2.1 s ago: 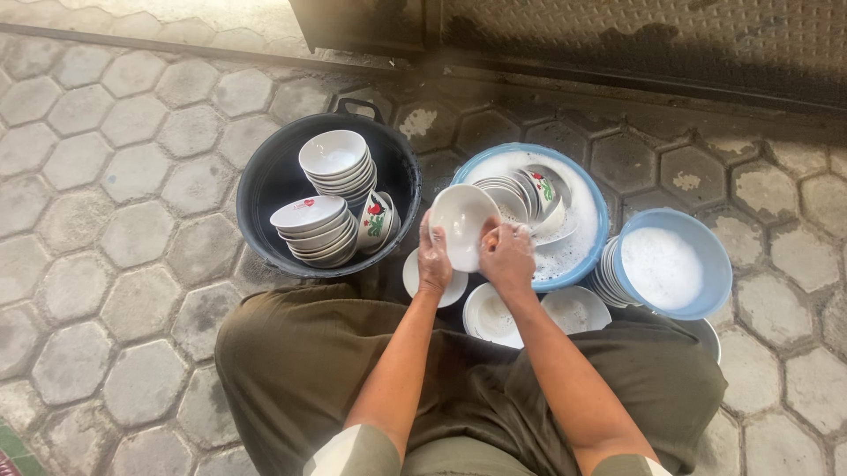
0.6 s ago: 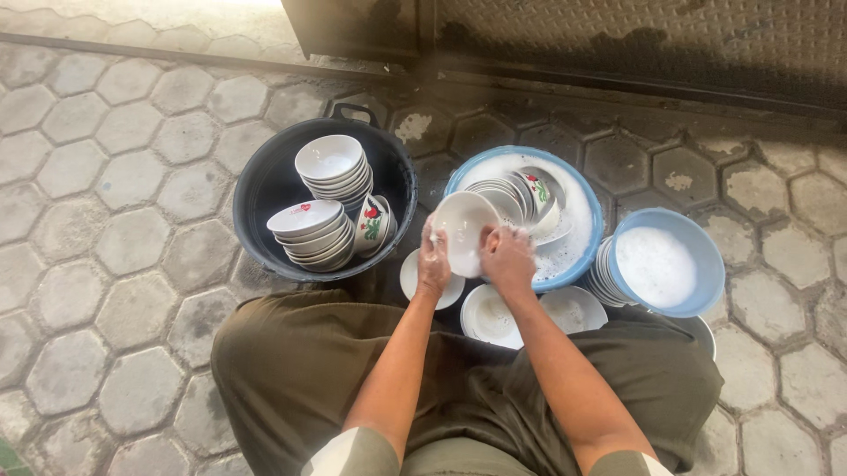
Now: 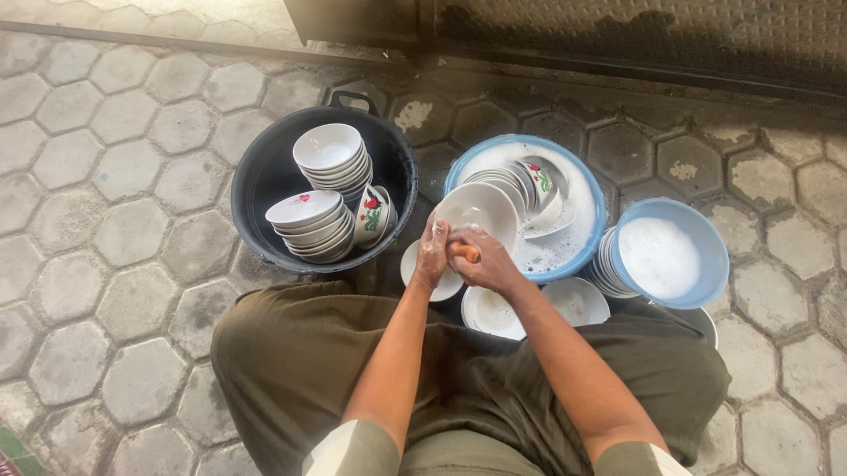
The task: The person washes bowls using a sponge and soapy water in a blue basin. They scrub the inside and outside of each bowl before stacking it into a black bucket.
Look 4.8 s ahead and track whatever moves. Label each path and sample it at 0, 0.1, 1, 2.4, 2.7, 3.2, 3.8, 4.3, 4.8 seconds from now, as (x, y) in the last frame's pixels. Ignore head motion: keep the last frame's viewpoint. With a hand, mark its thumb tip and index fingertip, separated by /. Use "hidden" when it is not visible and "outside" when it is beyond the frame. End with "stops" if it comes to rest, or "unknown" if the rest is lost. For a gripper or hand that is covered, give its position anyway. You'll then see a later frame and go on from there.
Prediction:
white ceramic bowl with rooster pattern: (476, 222) (472, 226) (483, 247) (462, 235) (461, 236) (465, 240) (445, 226) (489, 247) (491, 259)
orange sponge: (464, 251) (469, 246) (528, 230) (487, 231) (474, 239) (458, 243) (476, 237) (522, 216) (507, 216)
left hand: (441, 220)/(450, 208) (440, 219)/(445, 204) (444, 221)/(463, 229) (428, 214)/(446, 221) (431, 217)/(446, 223) (441, 226)/(460, 226) (408, 225)/(424, 222) (470, 234)/(475, 239) (482, 249)/(482, 243)
right hand: (457, 260)/(451, 242) (469, 253)/(467, 241) (506, 233)/(500, 225) (484, 233)/(482, 221) (470, 245)/(469, 233) (455, 250)/(455, 239) (466, 258)/(472, 239) (520, 226)/(526, 209) (498, 231)/(503, 214)

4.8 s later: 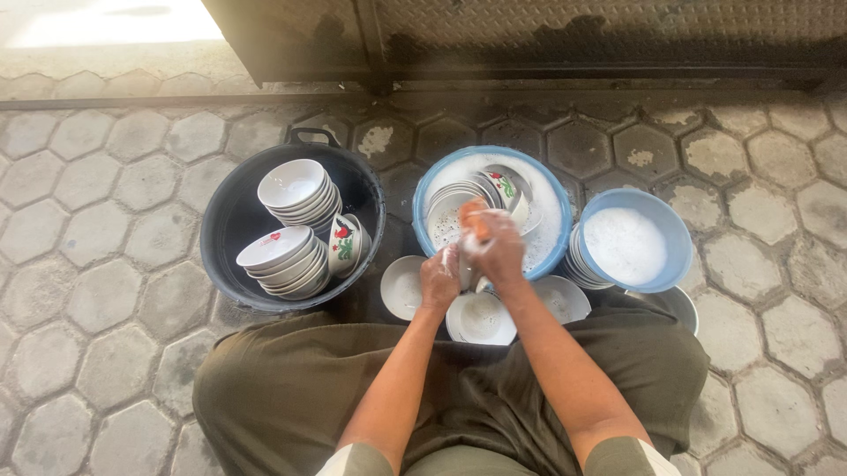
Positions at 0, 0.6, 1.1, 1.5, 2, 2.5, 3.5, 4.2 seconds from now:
white ceramic bowl with rooster pattern: (468, 262) (463, 260) (481, 259) (485, 251) stops
orange sponge: (475, 218) (470, 219) (499, 215) (512, 216) (504, 217) (503, 215) (520, 230) (528, 243)
left hand: (458, 254)/(457, 248) (462, 251)/(460, 244) (466, 249)/(471, 246) (466, 244)/(470, 247) (466, 238)/(469, 240) (467, 236)/(475, 243) (461, 230)/(469, 237) (458, 230)/(468, 231)
right hand: (470, 234)/(471, 217) (468, 242)/(464, 226) (494, 228)/(498, 212) (508, 220)/(515, 205) (497, 228)/(508, 208) (496, 232)/(500, 213) (524, 239)/(525, 230) (531, 246)/(535, 232)

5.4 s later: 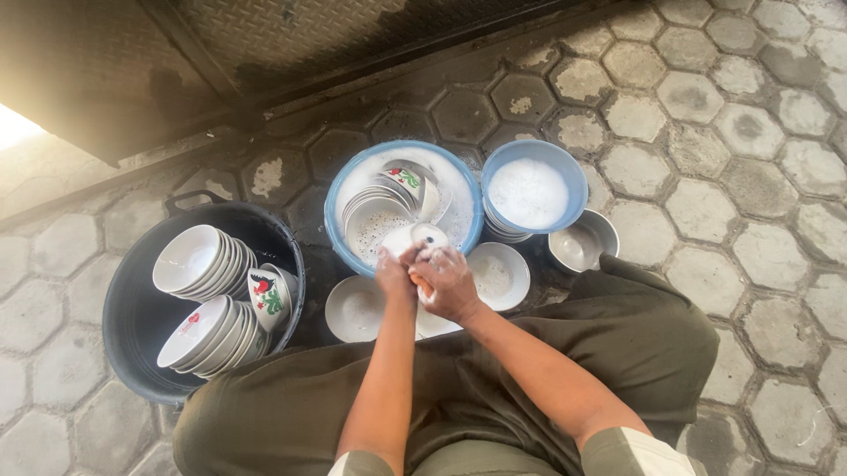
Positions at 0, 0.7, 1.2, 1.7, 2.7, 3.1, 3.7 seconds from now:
white ceramic bowl with rooster pattern: (416, 253) (405, 237) (425, 254) (421, 247) (437, 241) (455, 252) (456, 255)
orange sponge: (422, 280) (446, 270) (467, 259) (457, 256) (439, 250) (439, 250) (462, 215)
left hand: (384, 248)/(403, 237) (367, 243)/(387, 229) (387, 249)/(413, 236) (423, 237)/(403, 239) (412, 235)/(407, 227) (422, 241)/(428, 230) (425, 241)/(424, 234)
right hand: (418, 280)/(415, 273) (452, 246)/(451, 240) (457, 254)/(438, 237) (433, 271)/(430, 254) (443, 255)/(444, 234) (429, 254)/(431, 234) (454, 230)/(460, 213)

